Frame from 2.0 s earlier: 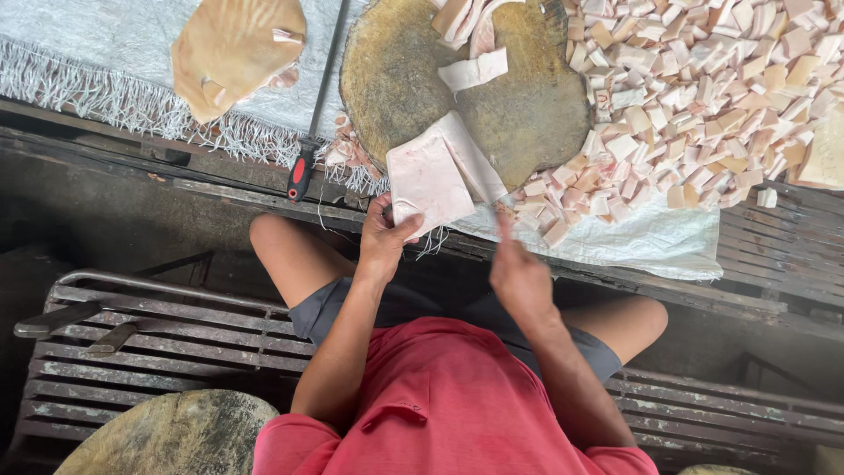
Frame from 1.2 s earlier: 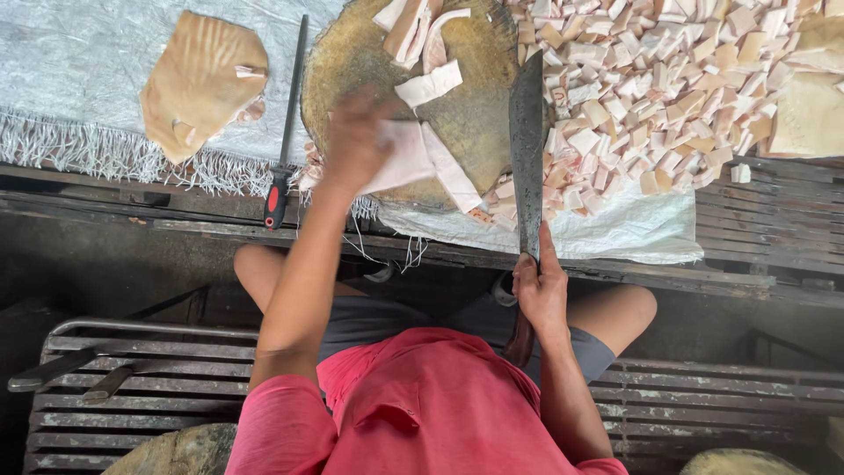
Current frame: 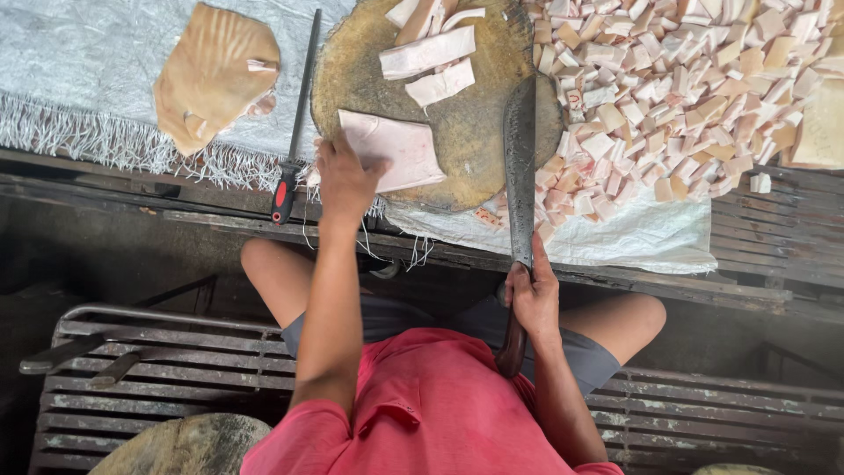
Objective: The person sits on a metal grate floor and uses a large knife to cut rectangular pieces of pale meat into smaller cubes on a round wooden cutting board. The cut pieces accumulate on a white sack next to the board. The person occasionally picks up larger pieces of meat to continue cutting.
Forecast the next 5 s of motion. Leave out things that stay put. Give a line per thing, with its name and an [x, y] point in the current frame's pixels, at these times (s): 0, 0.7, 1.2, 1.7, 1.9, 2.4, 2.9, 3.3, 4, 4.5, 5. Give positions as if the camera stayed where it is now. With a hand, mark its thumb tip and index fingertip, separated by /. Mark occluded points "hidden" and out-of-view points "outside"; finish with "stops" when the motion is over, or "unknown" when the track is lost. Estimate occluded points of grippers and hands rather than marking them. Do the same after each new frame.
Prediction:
large knife: [520, 195] [469, 173] [577, 152] [480, 156] [468, 159] [613, 145] [455, 155] [446, 161] [461, 133] [487, 166] [558, 147]
pale pork skin slab: [393, 150] [420, 177] [429, 180] [426, 172] [428, 176] [426, 170] [439, 167] [432, 185] [433, 199] [423, 179] [451, 163]
wide pale pork skin strip: hidden hidden hidden [490, 166] [490, 166] [490, 166] [490, 166] [490, 166] [490, 166] [490, 166] [508, 164]
tan-backed pork skin strip: hidden hidden hidden hidden hidden hidden hidden [458, 164] [458, 164] [458, 164] [492, 154]
left hand: [388, 165]/[337, 133] [415, 188]/[393, 176] [416, 193]/[393, 185] [421, 184]/[408, 174] [423, 183]/[395, 174] [411, 188]/[383, 180] [444, 178]/[412, 143] [439, 187]/[414, 169] [427, 195]/[410, 191] [429, 179]/[410, 157] [463, 180]/[516, 131]
right hand: [520, 272]/[539, 231] [500, 271]/[506, 234] [561, 272]/[597, 252] [513, 256]/[518, 216] [504, 265]/[509, 231] [567, 274]/[604, 254] [488, 246]/[494, 208] [486, 251]/[492, 213] [509, 243]/[513, 204] [525, 255]/[530, 217] [546, 221]/[568, 187]

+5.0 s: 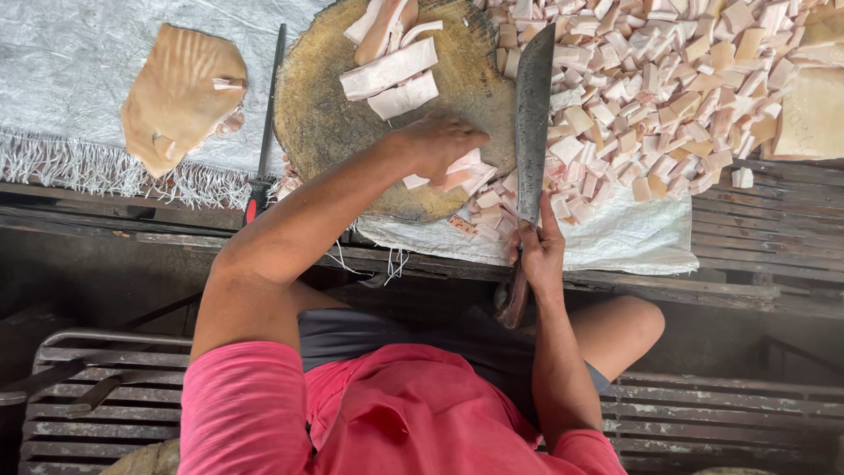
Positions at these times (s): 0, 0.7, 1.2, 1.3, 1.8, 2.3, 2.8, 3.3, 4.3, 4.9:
large knife: [531, 152] [515, 150] [530, 176] [523, 183] [549, 171] [517, 163] [510, 162] [519, 163] [462, 175] [552, 183]
pale pork skin slab: [425, 174] [398, 53] [439, 159] [437, 180] [430, 201] [425, 203] [424, 204] [428, 196] [437, 188] hidden
wide pale pork skin strip: [475, 174] [416, 62] [410, 77] stops
tan-backed pork skin strip: [459, 165] [408, 115] [376, 84] [376, 84] [376, 84] [376, 84] [376, 84] [376, 84] [376, 84] [383, 96]
left hand: [437, 190]/[487, 139] [401, 63]/[391, 26] [414, 150]/[409, 134] [417, 180]/[412, 167] [403, 204]/[405, 193] [403, 202]/[405, 192] [405, 203]/[406, 192] [414, 199]/[411, 186] [403, 204]/[407, 193] [358, 98]/[362, 75]
right hand: [524, 227]/[545, 191] [511, 227]/[531, 190] [520, 264]/[544, 225] [517, 269]/[538, 230] [545, 293]/[569, 266] [528, 288]/[546, 253] [522, 286]/[539, 258] [523, 286]/[542, 257] [496, 289]/[504, 251] [549, 269]/[568, 236]

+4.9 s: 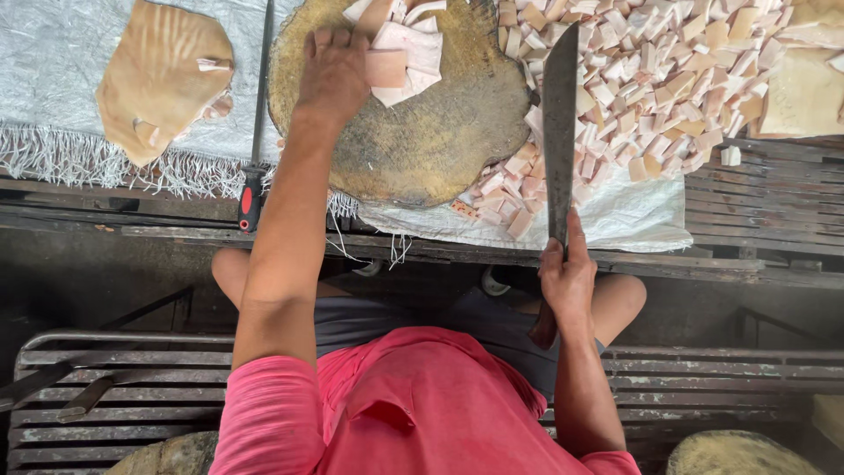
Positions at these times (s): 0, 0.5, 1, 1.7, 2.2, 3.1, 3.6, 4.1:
large knife: [559, 158] [495, 164] [459, 166] [520, 132] [506, 143] [486, 158] [530, 162] [600, 135]
short pale pork skin strip: [406, 88] [406, 88] [406, 88] [406, 88] [406, 88] [406, 88] [439, 117] [447, 173]
tan-backed pork skin strip: [382, 67] [448, 172] [431, 180] [436, 177] [430, 178] hidden hidden hidden
left hand: [355, 69]/[360, 43] [432, 193]/[432, 157] [412, 207]/[406, 176] [428, 199]/[418, 179] [433, 202]/[417, 177] [389, 112]/[380, 83] [425, 145]/[423, 114] [417, 202]/[423, 175]
right hand: [556, 246]/[574, 212] [510, 257]/[525, 219] [497, 266]/[499, 227] [532, 265]/[553, 230] [526, 271]/[544, 236] [516, 251]/[529, 213] [533, 240]/[549, 204] [561, 262]/[601, 237]

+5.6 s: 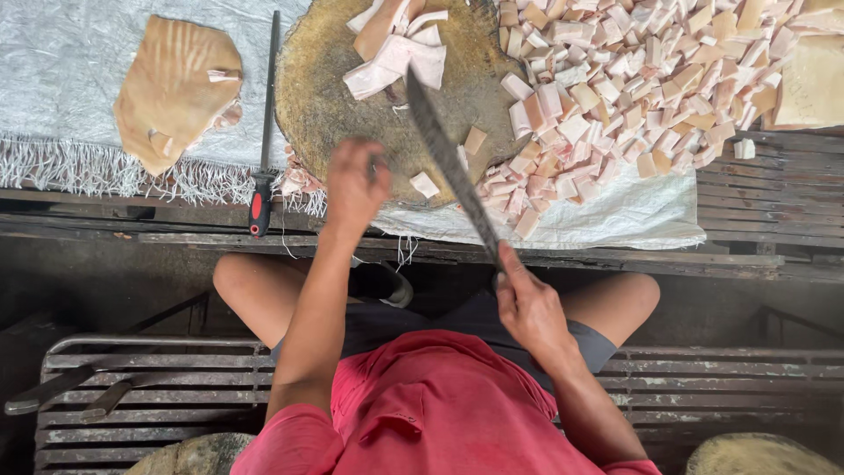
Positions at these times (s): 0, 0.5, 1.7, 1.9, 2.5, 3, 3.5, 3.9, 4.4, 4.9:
large knife: [452, 165] [520, 150] [490, 164] [599, 139] [531, 124] [529, 125] [480, 136] [490, 128] [499, 132] [425, 178]
long pale pork skin strip: [371, 78] [381, 87] [422, 179] [418, 180] [418, 181] [418, 186] [422, 182] [418, 184] [418, 185] [411, 190]
left hand: [382, 165]/[380, 149] [376, 118]/[361, 95] [392, 206]/[385, 176] [387, 209]/[379, 179] [395, 208]/[390, 182] [401, 205]/[393, 180] [411, 203]/[400, 182] [415, 201]/[403, 181] [417, 206]/[399, 180] [348, 155]/[348, 141]
right hand: [504, 282]/[506, 241] [539, 240]/[551, 203] [518, 270]/[530, 230] [565, 272]/[606, 251] [518, 261]/[542, 234] [514, 259]/[538, 234] [494, 259]/[504, 229] [503, 263]/[525, 233] [505, 263]/[526, 236] [480, 284]/[482, 247]

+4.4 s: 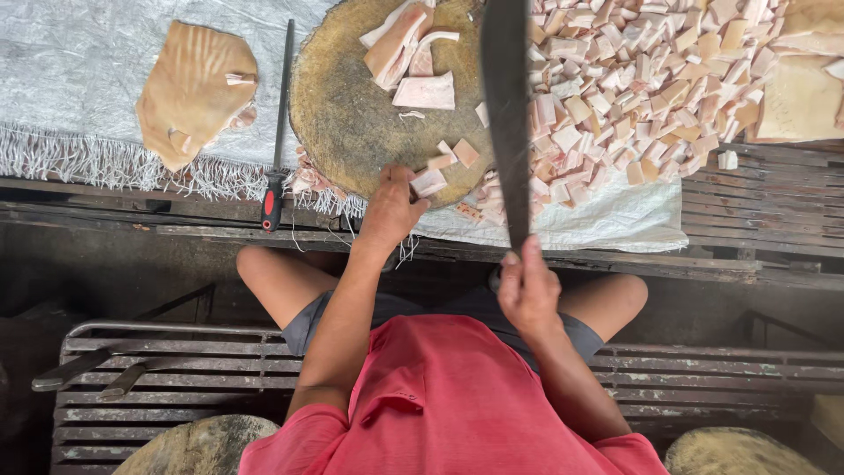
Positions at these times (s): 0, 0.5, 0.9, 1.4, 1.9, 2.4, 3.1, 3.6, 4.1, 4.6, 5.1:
large knife: [509, 132] [436, 174] [516, 149] [515, 153] [466, 157] [482, 156] [460, 157] [457, 160] [471, 164] [501, 138] [509, 148]
wide pale pork skin strip: [425, 91] [425, 91] [441, 93] [448, 172] [445, 173] [447, 177] [443, 183] [443, 181] hidden hidden hidden
thick tan pork skin strip: [397, 44] [397, 44] [397, 44] [397, 44] [397, 44] [397, 44] [397, 44] [397, 44] [397, 44] [407, 47] [453, 172]
left hand: [426, 202]/[410, 177] [361, 152]/[361, 138] [419, 110]/[422, 77] [436, 176]/[432, 166] [431, 181]/[425, 172] [433, 182]/[426, 175] [432, 183]/[425, 180] [437, 189]/[430, 186] [375, 104]/[363, 74] [389, 85]/[383, 47] [434, 170]/[434, 156]
right hand: [512, 257]/[534, 231] [487, 277]/[490, 241] [536, 245]/[545, 211] [528, 244]/[542, 208] [501, 258]/[504, 220] [507, 255]/[514, 221] [500, 260]/[503, 222] [501, 261]/[502, 223] [516, 253]/[516, 218] [529, 230]/[535, 194] [525, 247]/[540, 211]

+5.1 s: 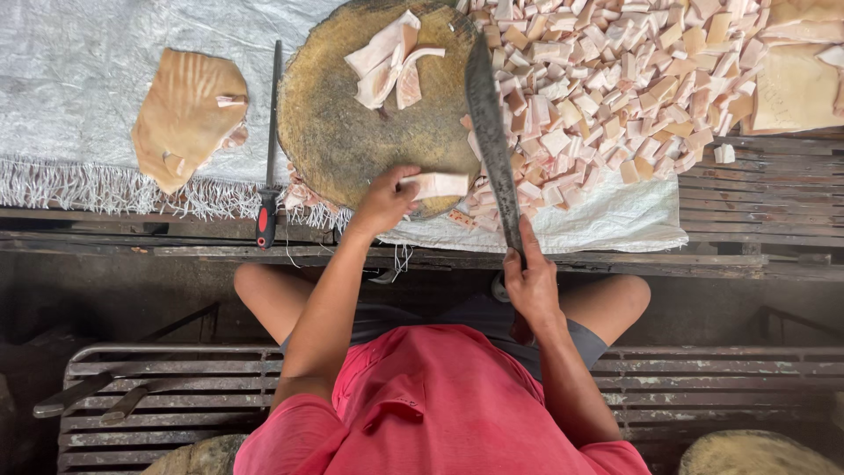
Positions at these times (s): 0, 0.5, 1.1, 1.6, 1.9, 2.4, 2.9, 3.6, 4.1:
large knife: [493, 158] [502, 147] [452, 169] [443, 172] [541, 139] [452, 168] [502, 157] [483, 155] [462, 175]
pork skin strip with thin tail: [409, 78] [409, 78] [409, 78] [409, 78] [409, 78] [409, 78] [413, 85] [427, 188] [424, 192]
left hand: [420, 183]/[421, 168] [410, 213]/[407, 181] [415, 207]/[410, 181] [419, 207]/[413, 182] [418, 210]/[406, 189] [369, 158]/[368, 152] [416, 106]/[398, 85] [397, 188]/[398, 181] [397, 194]/[396, 185]
right hand: [514, 255]/[528, 219] [515, 267]/[530, 230] [497, 272]/[496, 231] [489, 270]/[487, 231] [530, 267]/[557, 240] [500, 281]/[504, 242] [531, 259]/[539, 223] [515, 253]/[521, 214] [504, 267]/[505, 231]

